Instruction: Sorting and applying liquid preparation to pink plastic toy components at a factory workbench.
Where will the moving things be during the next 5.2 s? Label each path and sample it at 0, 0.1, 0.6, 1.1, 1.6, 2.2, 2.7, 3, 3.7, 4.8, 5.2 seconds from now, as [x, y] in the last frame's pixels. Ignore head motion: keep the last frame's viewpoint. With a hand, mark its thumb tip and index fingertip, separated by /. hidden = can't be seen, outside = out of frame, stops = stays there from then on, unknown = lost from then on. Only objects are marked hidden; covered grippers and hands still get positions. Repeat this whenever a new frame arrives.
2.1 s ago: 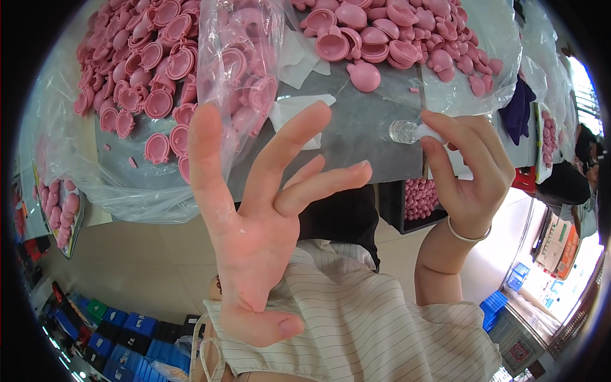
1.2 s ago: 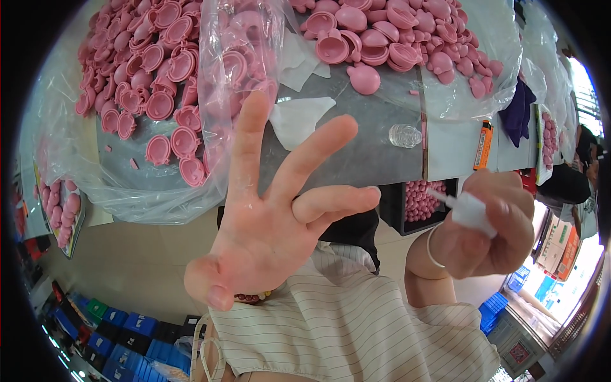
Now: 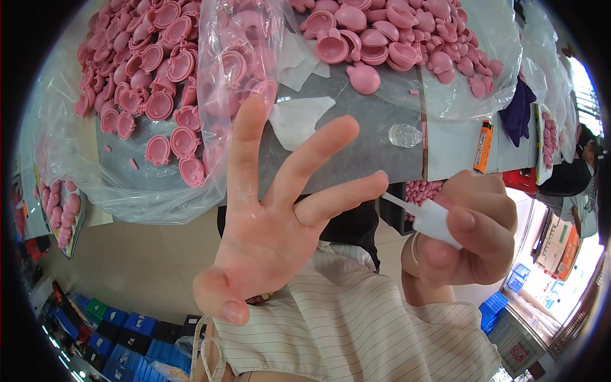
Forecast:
white bottle cap with brush: [435, 223] [414, 206] [405, 208] [418, 194] [451, 152] [427, 140] stops
folded white wipe: [299, 119] [299, 119] [299, 119] [299, 119] [299, 119] [299, 119] [308, 118] [293, 134] stops
crumpled white wipe: [302, 62] [302, 62] [302, 62] [302, 62] [302, 62] [302, 62] [302, 62] [302, 62] [266, 200] [438, 164] [315, 227]
right hand: [423, 261]/[448, 208] [416, 249]/[442, 200] [391, 229]/[423, 196] [387, 229]/[423, 195] [451, 153]/[466, 137] [437, 147]/[460, 122] [329, 148]/[327, 135] [301, 135]/[302, 109] [322, 219]/[333, 152] [505, 158]/[407, 158] [468, 220]/[315, 210]

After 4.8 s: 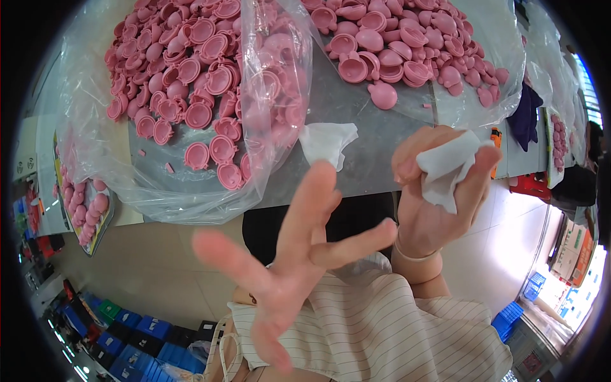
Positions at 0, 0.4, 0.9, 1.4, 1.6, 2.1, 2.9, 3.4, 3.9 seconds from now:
crumpled white wipe: [446, 167] [356, 214] [350, 236] [324, 256] [335, 266] [329, 261] [354, 133] stops
left hand: [310, 377]/[197, 239] [335, 299]/[209, 157] [323, 273]/[206, 171] [327, 270]/[224, 232] [335, 276]/[234, 245] [338, 270]/[261, 282] [304, 262]/[235, 228] [331, 274]/[276, 285] [330, 281]/[289, 288]
right hand: [504, 160]/[422, 165] [471, 209]/[347, 209] [433, 251]/[333, 210] [406, 282]/[323, 247] [405, 263]/[344, 246] [333, 265]/[338, 253] [355, 214]/[369, 192] [348, 251]/[339, 231] [353, 241]/[349, 229]

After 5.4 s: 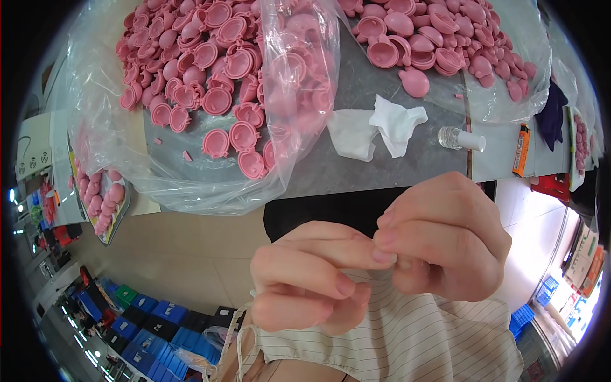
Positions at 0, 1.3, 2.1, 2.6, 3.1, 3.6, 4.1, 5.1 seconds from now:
left hand: [369, 271]/[318, 304] [379, 300]/[352, 307] [345, 305]/[312, 309] [359, 313]/[334, 319] [369, 279]/[354, 306] [328, 311]/[301, 305] [327, 320]/[305, 308] [312, 332]/[325, 322]
right hand: [394, 237]/[393, 227] [395, 265]/[389, 260] [390, 242]/[388, 236] [398, 247]/[402, 248] [401, 257]/[402, 252] [393, 260]/[380, 256] [395, 246]/[390, 243] [493, 228]/[493, 227]

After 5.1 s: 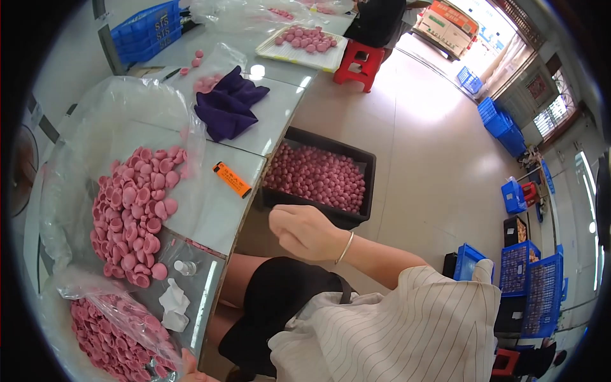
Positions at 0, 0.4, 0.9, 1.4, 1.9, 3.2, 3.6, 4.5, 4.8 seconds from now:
white bottle cap with brush: [189, 269] [189, 269] [189, 269] [189, 269] [189, 269] [177, 259] [183, 329] [188, 337] [177, 328]
right hand: [278, 234]/[279, 234] [297, 226]/[301, 225] [291, 210]/[297, 214] [266, 191]/[261, 196] [180, 269]/[163, 232] [181, 266]/[173, 252] [195, 338]/[171, 328] [197, 353]/[179, 331] [188, 345]/[170, 323]

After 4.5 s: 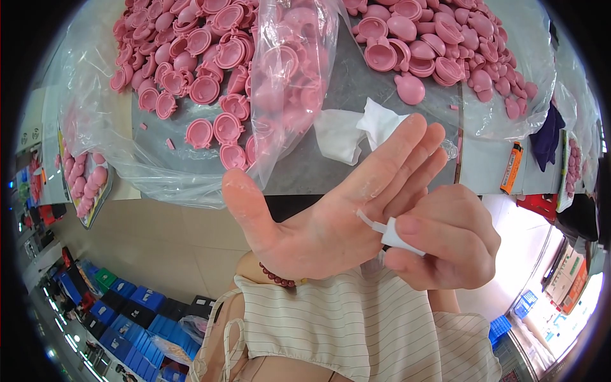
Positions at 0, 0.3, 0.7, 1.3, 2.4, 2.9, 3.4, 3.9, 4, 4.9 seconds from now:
white bottle cap with brush: [399, 236] [415, 216] [413, 226] [485, 218] [459, 154] [491, 200] [422, 219] [400, 220] [418, 221] [493, 194]
left hand: [246, 152]/[406, 138] [236, 164]/[391, 133] unknown
right hand: [374, 262]/[410, 220] [385, 244]/[425, 202] [393, 236]/[436, 192] [451, 222]/[505, 196] [451, 161]/[469, 147] [461, 196]/[503, 181] [389, 256]/[431, 210] [372, 259]/[418, 215] [373, 258]/[419, 212] [479, 200]/[505, 177]

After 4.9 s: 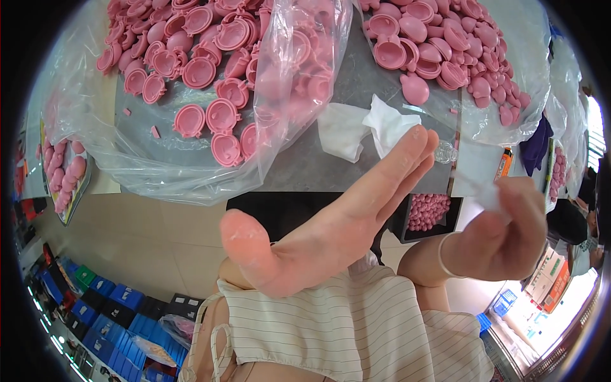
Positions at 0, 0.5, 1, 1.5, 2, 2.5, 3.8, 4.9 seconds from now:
white bottle cap with brush: [491, 196] [465, 160] [453, 157] [396, 230] [410, 231] [401, 224] [482, 180] [500, 240]
right hand: [478, 202]/[502, 180] [455, 165]/[472, 149] [447, 166]/[465, 149] [380, 267]/[422, 221] [383, 261]/[423, 220] [367, 257]/[410, 233] [473, 176]/[490, 159] [491, 250]/[516, 221]

